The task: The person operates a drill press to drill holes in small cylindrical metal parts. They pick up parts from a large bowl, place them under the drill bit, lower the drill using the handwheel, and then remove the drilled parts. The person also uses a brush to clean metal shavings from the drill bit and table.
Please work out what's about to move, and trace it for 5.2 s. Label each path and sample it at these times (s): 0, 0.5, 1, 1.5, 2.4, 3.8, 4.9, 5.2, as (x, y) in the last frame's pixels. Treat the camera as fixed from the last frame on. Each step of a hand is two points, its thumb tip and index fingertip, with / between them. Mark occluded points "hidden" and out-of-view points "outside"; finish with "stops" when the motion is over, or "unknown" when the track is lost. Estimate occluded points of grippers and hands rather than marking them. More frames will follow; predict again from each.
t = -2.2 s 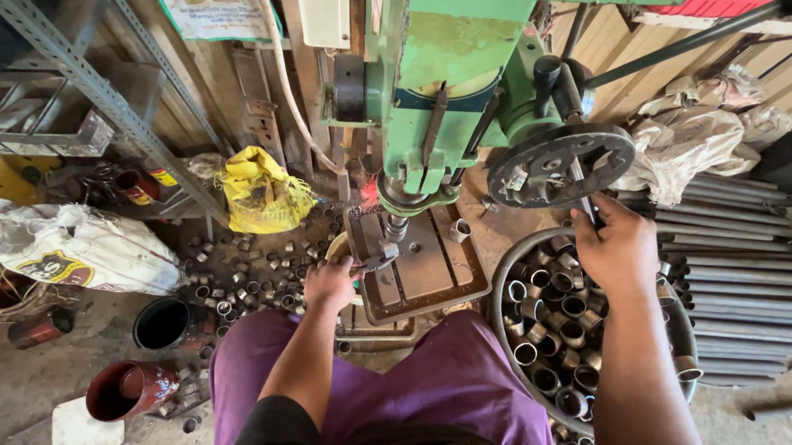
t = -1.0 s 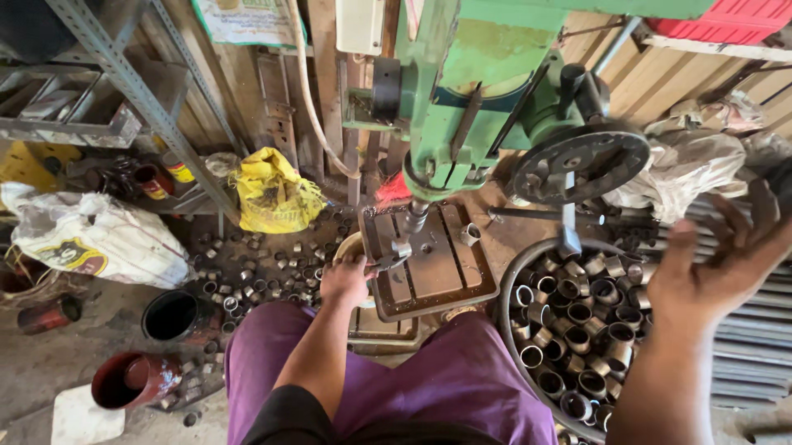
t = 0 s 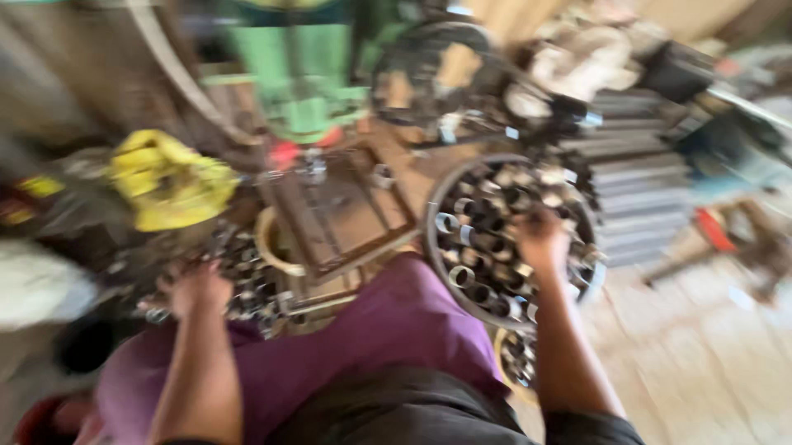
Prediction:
drill press feed lever with three spokes: (452, 15) (452, 15) (452, 15) (452, 15) (430, 23) (447, 19) (453, 17) (459, 25)
metal gripping pliers: (215, 251) (300, 240) (372, 256) (365, 256) (299, 241) stops
small cylindrical metal sleeve: hidden hidden (416, 228) (384, 238) (312, 223) stops
left hand: (224, 275)/(210, 261) (277, 270)/(283, 263) (323, 288)/(333, 285) (336, 294)/(343, 284) (287, 255)/(277, 246) (291, 249)/(279, 244) stops
right hand: (518, 220)/(529, 213) (460, 248)/(473, 223) (430, 238)/(431, 213) (399, 250)/(395, 225) (505, 118)/(507, 97) (467, 150)/(468, 140) (466, 141)/(463, 138) (478, 116)/(456, 133)

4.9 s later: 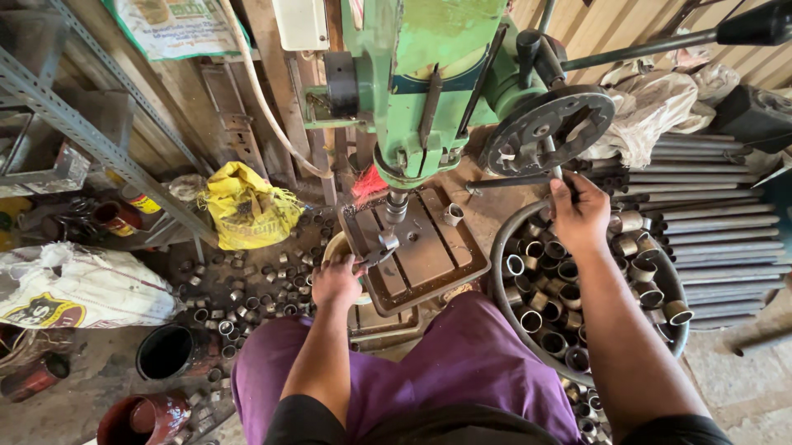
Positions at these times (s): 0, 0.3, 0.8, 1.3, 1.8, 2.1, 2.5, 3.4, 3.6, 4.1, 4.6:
metal gripping pliers: (375, 256) (376, 261) (374, 263) (376, 261) (377, 260) (377, 259) (370, 259) (350, 269) (284, 292) (290, 273) (385, 269)
small cylindrical metal sleeve: (389, 241) (389, 243) (388, 247) (390, 244) (390, 243) (391, 245) (386, 243) (364, 248) hidden hidden hidden
left hand: (361, 271)/(352, 262) (365, 271)/(355, 264) (362, 278)/(353, 271) (363, 276)/(354, 261) (363, 273)/(354, 261) (361, 273)/(349, 257) (359, 271)/(347, 260) (333, 289)/(331, 281) (300, 303)/(290, 290) (301, 298)/(289, 287) (365, 304)/(379, 292)
right hand: (554, 180)/(550, 176) (565, 156)/(538, 170) (557, 39)/(533, 14) (580, 167)/(577, 152) (561, 183)/(558, 173) (557, 183)/(557, 173) (615, 185)/(634, 145) (524, 262)/(537, 243) (514, 276)/(525, 247) (494, 263)/(512, 253) (547, 251)/(528, 243)

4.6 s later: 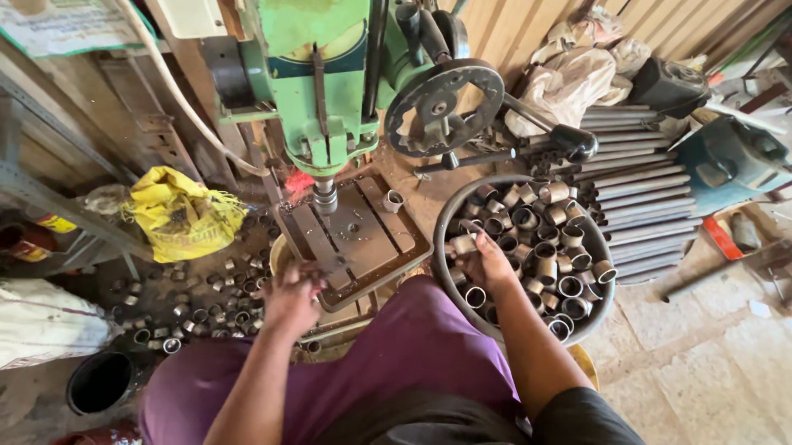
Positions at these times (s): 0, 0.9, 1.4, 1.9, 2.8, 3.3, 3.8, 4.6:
drill press feed lever with three spokes: (441, 35) (441, 35) (441, 35) (472, 52) (451, 46) (460, 49) stops
metal gripping pliers: (324, 266) (376, 278) (314, 264) (320, 254) stops
small cylindrical metal sleeve: (463, 245) (400, 258) (326, 247) (333, 238) stops
left hand: (306, 304)/(320, 290) (350, 301)/(361, 294) (301, 283)/(292, 275) (309, 267)/(300, 262) stops
right hand: (481, 232)/(464, 226) (395, 253)/(394, 246) (450, 244)/(449, 214) (509, 177)/(509, 162) (476, 164)/(479, 157) (478, 167)/(483, 155) (472, 167)/(480, 153) (475, 160)/(473, 162)

